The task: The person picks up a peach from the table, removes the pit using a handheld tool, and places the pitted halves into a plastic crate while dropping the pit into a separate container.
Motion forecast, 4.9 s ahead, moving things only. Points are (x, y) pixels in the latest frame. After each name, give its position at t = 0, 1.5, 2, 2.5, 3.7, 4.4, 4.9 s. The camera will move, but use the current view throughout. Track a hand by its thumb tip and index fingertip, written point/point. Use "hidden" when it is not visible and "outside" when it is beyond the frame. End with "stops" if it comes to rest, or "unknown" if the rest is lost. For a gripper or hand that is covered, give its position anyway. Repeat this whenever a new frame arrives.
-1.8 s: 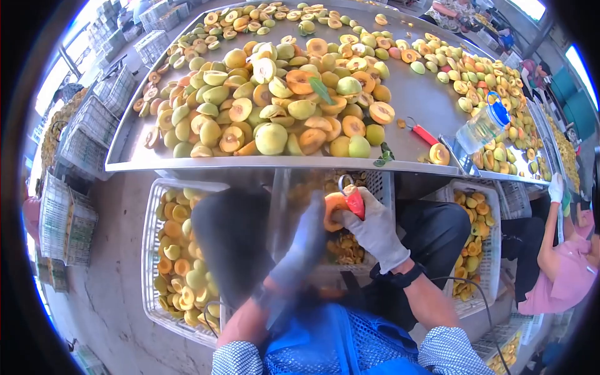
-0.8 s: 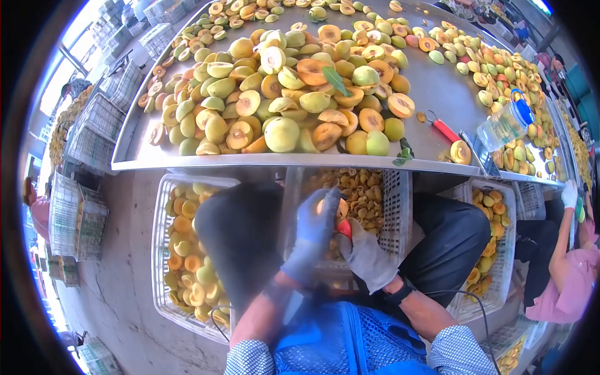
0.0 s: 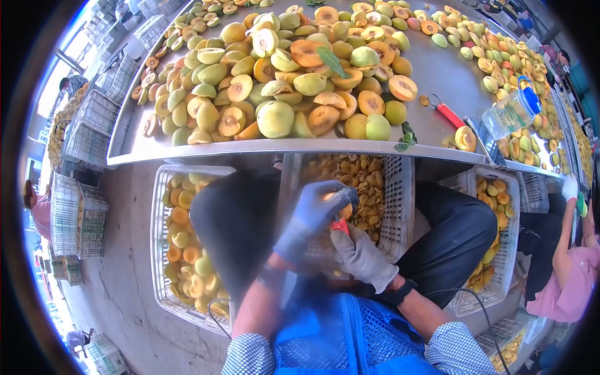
red-handled pitting tool: (339, 226) (353, 238) (342, 215) (352, 212) (369, 212) (430, 176) (392, 204)
orange peach half: (339, 205) (319, 197) hidden hidden hidden hidden hidden
large green peach half: (276, 119) (276, 119) (276, 119) (263, 131) (424, 94) stops
yellow-orange peach half: (403, 88) (403, 88) (403, 88) (403, 88) hidden (416, 165) (351, 189)
left hand: (350, 192)/(350, 195) (293, 173)/(322, 176) (240, 153)/(223, 125) (244, 123)/(259, 102) (420, 94)/(416, 78) (416, 154)/(414, 143) (323, 167)/(348, 166)
right hand: (334, 234)/(331, 237) (350, 244)/(342, 255) (342, 220)/(337, 238) (351, 220)/(344, 235) (363, 218)/(359, 232) (422, 181)/(412, 179) (384, 211)/(383, 201)

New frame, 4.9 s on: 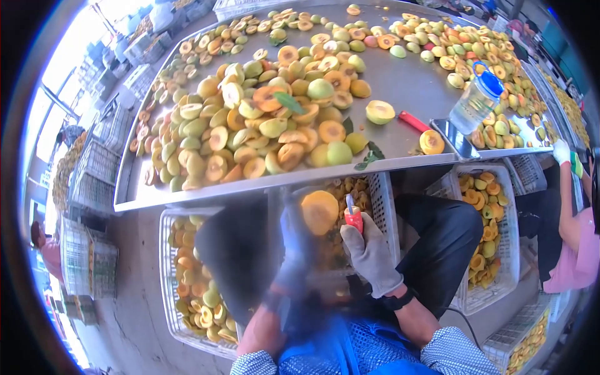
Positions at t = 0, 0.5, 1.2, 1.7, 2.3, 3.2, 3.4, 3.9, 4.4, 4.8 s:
red-handled pitting tool: (353, 218) (335, 226) (335, 224) (328, 236) (324, 242) (322, 243) (327, 245) (349, 235) (334, 240) (345, 223)
yellow-orange peach half: (319, 212) (324, 207) (324, 203) (324, 215) (317, 219) (314, 219) (311, 220) (293, 222) hidden hidden
left hand: (288, 197)/(314, 192) (310, 198)/(322, 194) (318, 192)/(329, 195) (329, 202)/(331, 209) (331, 214)/(331, 213) (289, 196)/(318, 204) (286, 202)/(315, 203) (267, 207)/(284, 205) (249, 229)/(253, 212) (318, 213)/(321, 199)
right hand: (345, 225)/(347, 218) (332, 236)/(341, 229) (327, 233)/(328, 226) (322, 243)/(321, 247) (320, 251)/(324, 255) (317, 252)/(320, 248) (323, 253)/(329, 245) (347, 245)/(351, 240) (339, 243)/(334, 262) (344, 229)/(337, 245)

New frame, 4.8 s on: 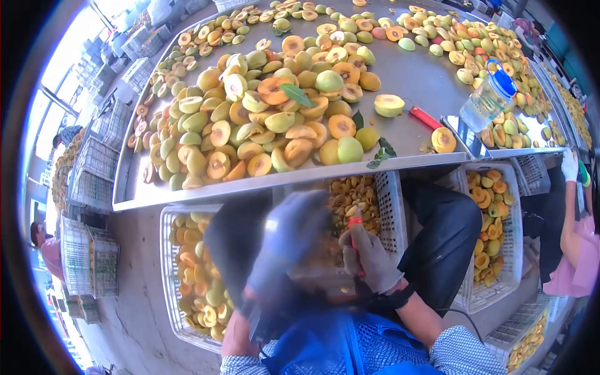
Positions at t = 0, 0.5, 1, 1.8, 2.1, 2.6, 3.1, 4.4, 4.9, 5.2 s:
red-handled pitting tool: (355, 223) (364, 226) (364, 194) (341, 227) (338, 234) (330, 243) (330, 244) (337, 209) (337, 220) (334, 223)
green peach half: (350, 150) (346, 170) (341, 195) (328, 213) (329, 218) (325, 219) (332, 219) hidden hidden hidden
orange peach half: (298, 152) (298, 152) (298, 152) (298, 152) (298, 152) (298, 152) (298, 152) (310, 187) (321, 203) (324, 202)
left hand: (331, 216)/(333, 201) (361, 155)/(356, 136) (323, 182)/(341, 176) (316, 194)/(334, 199) (330, 196)/(341, 212) (342, 216)/(342, 218) (319, 198)/(342, 207) (308, 184)/(299, 171) (305, 186)/(323, 185) (306, 186)/(324, 187)
right hand: (355, 230)/(347, 246) (362, 231)/(355, 245) (350, 201)/(348, 197) (340, 237)/(345, 224) (329, 244)/(333, 236) (325, 250)/(324, 251) (335, 247)/(332, 271) (329, 221)/(333, 211) (333, 231)/(339, 218) (330, 234)/(336, 220)

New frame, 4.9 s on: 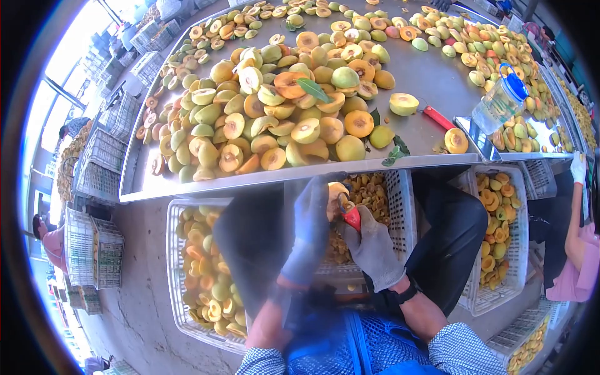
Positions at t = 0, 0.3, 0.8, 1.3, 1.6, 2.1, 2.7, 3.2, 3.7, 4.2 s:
red-handled pitting tool: (352, 217) (348, 219) (349, 227) (346, 230) (350, 235) (354, 241) (349, 238) (349, 236) (354, 243) (362, 250)
orange peach half: (337, 199) (340, 197) (336, 203) (338, 207) (339, 210) (341, 214) (347, 216) (353, 216) (352, 219) (358, 221)
left hand: (322, 180)/(339, 181) (323, 181)/(340, 183) (347, 194)/(352, 191) (353, 200)/(354, 197) (355, 207)/(359, 205) (360, 207)/(363, 213) (356, 203)/(361, 211) (348, 196)/(360, 205) (331, 192)/(358, 205) (333, 190)/(366, 211)
right hand: (347, 227)/(353, 215) (343, 231)/(349, 216) (337, 233)/(330, 223) (329, 242)/(324, 240) (334, 249)/(328, 257) (346, 251)/(338, 264) (340, 245)/(343, 261) (343, 244)/(342, 260) (349, 252)/(349, 263) (367, 258)/(362, 277)

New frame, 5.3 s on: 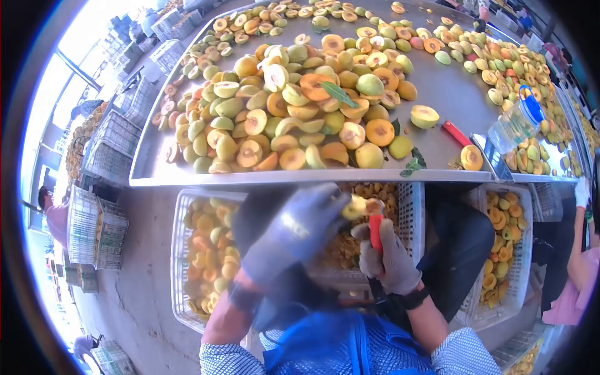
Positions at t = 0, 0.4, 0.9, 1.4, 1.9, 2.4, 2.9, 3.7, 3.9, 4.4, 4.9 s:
red-handled pitting tool: (376, 228) (366, 222) (350, 240) (351, 241) (349, 242) (345, 248) (348, 244) (362, 259) (368, 242) (370, 241) (366, 232)
yellow peach half: (353, 207) (346, 222) (340, 223) (346, 223) (348, 221) (344, 223) (350, 225) (354, 230) hidden hidden hidden
yellow-green peach half: (315, 157) (315, 157) (315, 157) (315, 157) (315, 157) (315, 157) (315, 157) (315, 157) (315, 157) (322, 171) (329, 188)
left hand: (335, 221)/(347, 196) (335, 218)/(351, 210) (331, 211)/(342, 207) (332, 203)/(350, 211) (350, 206)/(358, 214) (363, 229)/(362, 232) (362, 220)/(364, 227) (341, 203)/(364, 227) (284, 208)/(293, 213) (325, 161)/(306, 145) (325, 192)/(324, 167)
right hand: (381, 224)/(364, 240) (355, 229)/(350, 235) (344, 247)/(349, 239) (348, 249)/(352, 239) (342, 246)/(336, 248) (343, 252)/(340, 271) (345, 251)/(343, 269) (369, 260)/(363, 283) (367, 247)/(363, 262) (367, 244)/(361, 260) (361, 238)/(356, 245)

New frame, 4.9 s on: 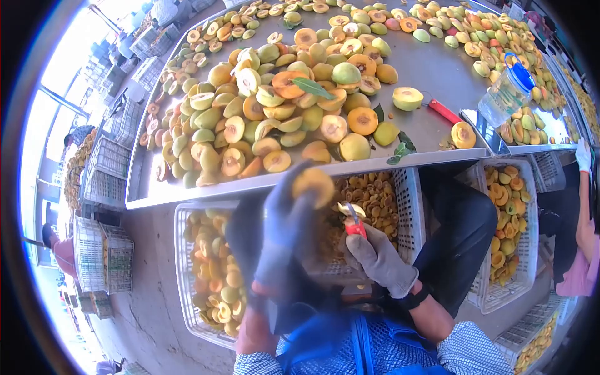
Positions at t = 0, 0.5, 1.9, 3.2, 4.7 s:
red-handled pitting tool: (355, 228) (361, 222) (344, 242) (359, 233) (339, 229)
yellow-green peach half: (312, 187) (324, 215) (344, 224) hidden hidden
yellow peach half: (277, 161) (277, 161) (277, 161) hidden (322, 213)
left hand: (309, 192)/(304, 166) (300, 196)/(330, 197) (350, 209)/(354, 219) (287, 157)/(265, 152) (303, 200)/(325, 200)
right hand: (350, 235)/(348, 242) (348, 234)/(350, 226) (337, 250)/(338, 254) (353, 240)/(352, 255) (336, 237)/(339, 227)

